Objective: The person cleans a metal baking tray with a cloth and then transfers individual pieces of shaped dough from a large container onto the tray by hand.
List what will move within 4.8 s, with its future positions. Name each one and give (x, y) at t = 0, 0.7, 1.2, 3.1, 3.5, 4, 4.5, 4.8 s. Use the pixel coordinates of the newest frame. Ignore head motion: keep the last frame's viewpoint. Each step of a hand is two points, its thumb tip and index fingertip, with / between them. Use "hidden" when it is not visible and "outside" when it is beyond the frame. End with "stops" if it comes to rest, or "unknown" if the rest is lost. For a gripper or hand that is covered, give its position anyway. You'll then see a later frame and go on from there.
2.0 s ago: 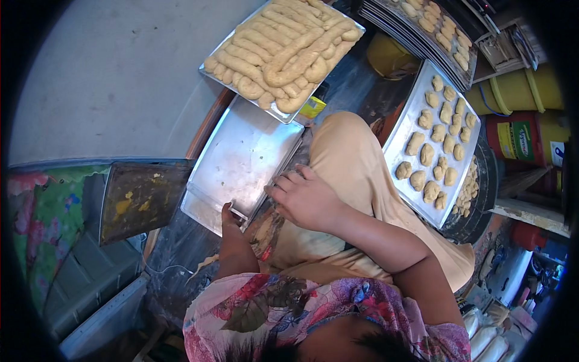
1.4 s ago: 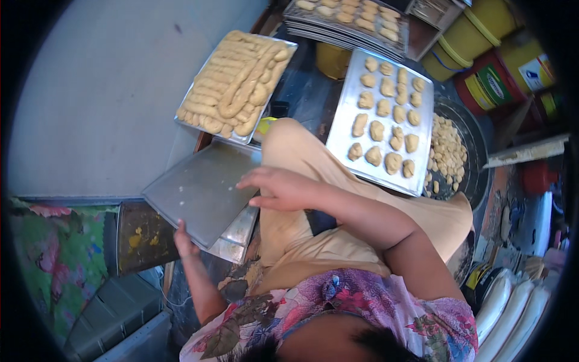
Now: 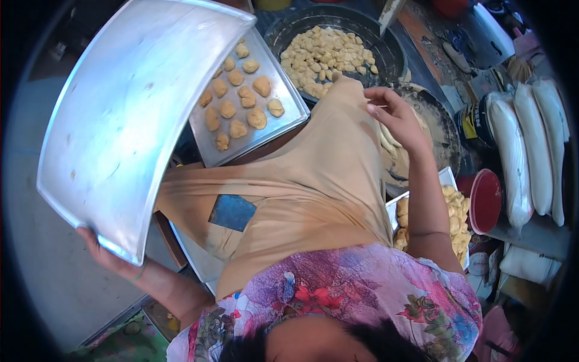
empty silver baking tray: (136, 118) (241, 68) (250, 73) (305, 67) (282, 85) (268, 87) (274, 98) (289, 85)
pink patterned cloth: hidden hidden hidden (265, 95) (365, 25) (360, 52) (255, 8) (385, 63)
left hand: (81, 227)/(88, 204) (145, 101)/(164, 90) (147, 108)/(170, 94) (229, 91)/(223, 71) (220, 121)/(211, 92) (211, 120)/(204, 94) (212, 116)/(203, 84) (204, 120)/(195, 91)
right hand: (368, 106)/(366, 94) (347, 150)/(345, 148) (317, 179)/(319, 176) (283, 119)/(265, 87) (351, 30)/(350, 30) (362, 69)/(362, 60) (267, 16)/outside (378, 52)/(373, 52)

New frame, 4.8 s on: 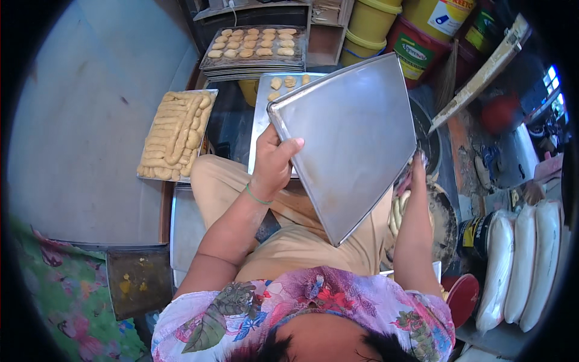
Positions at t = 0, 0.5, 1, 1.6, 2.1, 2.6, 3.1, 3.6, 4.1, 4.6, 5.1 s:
empty silver baking tray: (348, 145) (460, 153) (356, 125) (304, 128) (302, 130) (299, 129) (299, 129) (302, 128) (299, 128) stops
pink patterned cloth: (422, 158) (430, 143) (439, 118) (371, 146) (361, 148) (405, 125) (401, 200) stops
dark flat scraper: (267, 226) (267, 226) (267, 226) (267, 226) (267, 226) (267, 226) (267, 226) (246, 223) (295, 190) (270, 114) (270, 102)
left hand: (300, 137)/(302, 112) (453, 211)/(488, 194) (293, 128)/(280, 105) (255, 147)/(262, 153) (255, 145)/(253, 155) (253, 145)/(250, 153) (252, 144)/(251, 154) (257, 147)/(254, 155) (256, 154)/(251, 137) (257, 156)/(255, 142) (254, 151)/(257, 148)
right hand: (420, 147)/(416, 146) (485, 130)/(472, 124) (424, 117)/(410, 102) (362, 134)/(361, 129) (352, 141)/(355, 136) (418, 132)/(420, 110) (336, 218)/(332, 197) (253, 235)/(244, 211) (303, 189)/(292, 177) (285, 120)/(274, 104) (282, 110)/(276, 94)

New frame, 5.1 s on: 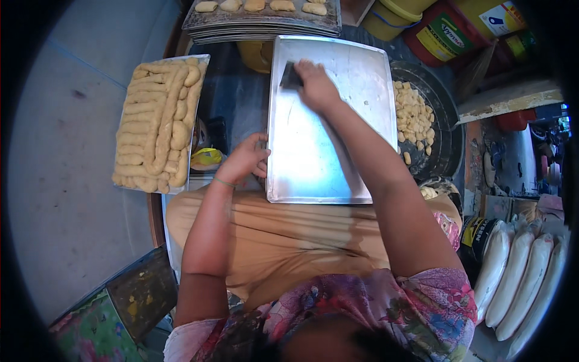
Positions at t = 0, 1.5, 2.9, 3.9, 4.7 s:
pink patterned cloth: (447, 228) (447, 228) (447, 228) (409, 184) (281, 76)
dark flat scraper: (290, 76) (327, 65) (233, 233) (244, 281) (244, 281)
left hand: (270, 149)/(271, 139) (268, 149)/(261, 121) (216, 224)/(215, 199) (247, 163)/(243, 153) (266, 154)/(263, 163)
right hand: (307, 88)/(299, 65) (336, 68)/(333, 50) (272, 226)/(247, 215) (422, 180)/(422, 165) (267, 90)/(265, 71)

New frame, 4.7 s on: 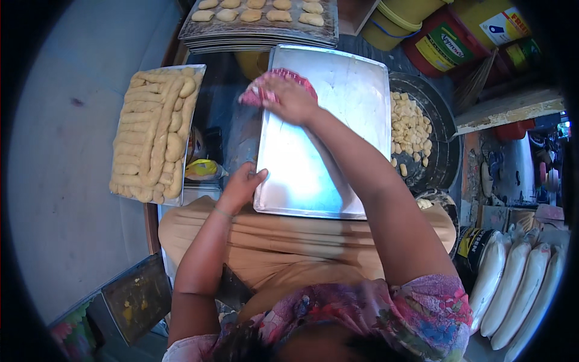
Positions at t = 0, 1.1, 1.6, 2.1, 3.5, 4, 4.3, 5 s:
pink patterned cloth: (279, 89) (363, 71) (318, 194) (380, 205) (420, 181) (435, 177) (434, 174) (379, 105)
left hand: (261, 166)/(259, 175) (257, 162)/(253, 173) (257, 155)/(253, 165) (257, 156)/(251, 155) (337, 160)/(337, 149) (354, 142)/(347, 138) (320, 122)/(320, 115) (265, 149)/(256, 151)
right hand: (265, 102)/(263, 82) (337, 69)/(345, 54) (297, 210)/(295, 188) (352, 200)/(362, 175) (421, 166)/(422, 156) (431, 164)/(432, 156) (432, 159)/(432, 150) (358, 97)/(365, 82)

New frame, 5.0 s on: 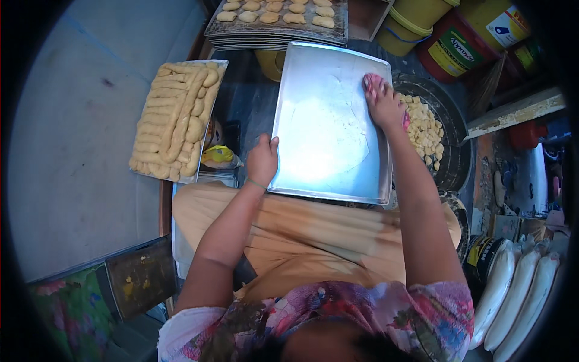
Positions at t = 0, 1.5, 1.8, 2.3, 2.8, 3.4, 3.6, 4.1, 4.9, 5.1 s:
pink patterned cloth: (384, 100) (367, 77) (360, 72) (327, 174) (314, 65) (358, 177) (434, 188) (423, 258) hidden hidden
left hand: (276, 137)/(268, 140) (277, 135)/(270, 141) (276, 136)/(269, 141) (272, 139)/(270, 143) (276, 137)/(273, 141) (278, 137)/(269, 127) (272, 134)/(264, 121) (347, 114)/(343, 100) (393, 100)/(387, 90) (398, 100)/(391, 92)
right hand: (366, 94)/(373, 81) (349, 61)/(363, 61) (343, 58)/(349, 57) (317, 183)/(308, 171) (291, 62)/(303, 50) (340, 182)/(341, 161) (432, 178)/(430, 178) (432, 263)/(440, 231) (397, 166)/(406, 177) (406, 175)/(404, 189)

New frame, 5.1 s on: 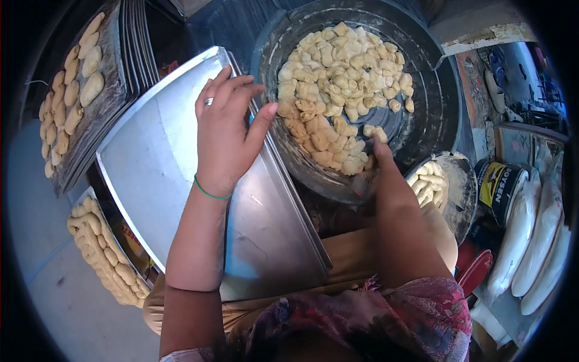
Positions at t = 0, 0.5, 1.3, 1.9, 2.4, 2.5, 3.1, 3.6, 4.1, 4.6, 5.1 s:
handful of dough pieces: (324, 138) (314, 125) (290, 116) (328, 116) (214, 187) stops
handful of dough pieces: hidden hidden hidden hidden (337, 167) (337, 167) (329, 145) (154, 192) (163, 191) stops
left hand: (274, 105)/(257, 89) (266, 109)/(252, 94) (261, 104)/(249, 92) (195, 75)/(228, 66) (147, 105)/(192, 89) (147, 106)/(189, 90) (146, 105)/(185, 85) (105, 123)/(153, 97) (108, 142)/(154, 119) (109, 139)/(151, 114) (111, 140)/(151, 113)
right hand: (369, 128)/(373, 141) (328, 100)/(308, 106) (281, 131)/(302, 99) (354, 94)/(326, 41) (364, 108)/(376, 107) (344, 134)/(362, 132) (333, 130)/(343, 115) (202, 195)/(155, 144) (296, 110)/(303, 88) (312, 87)/(318, 67) (329, 126)/(322, 111)

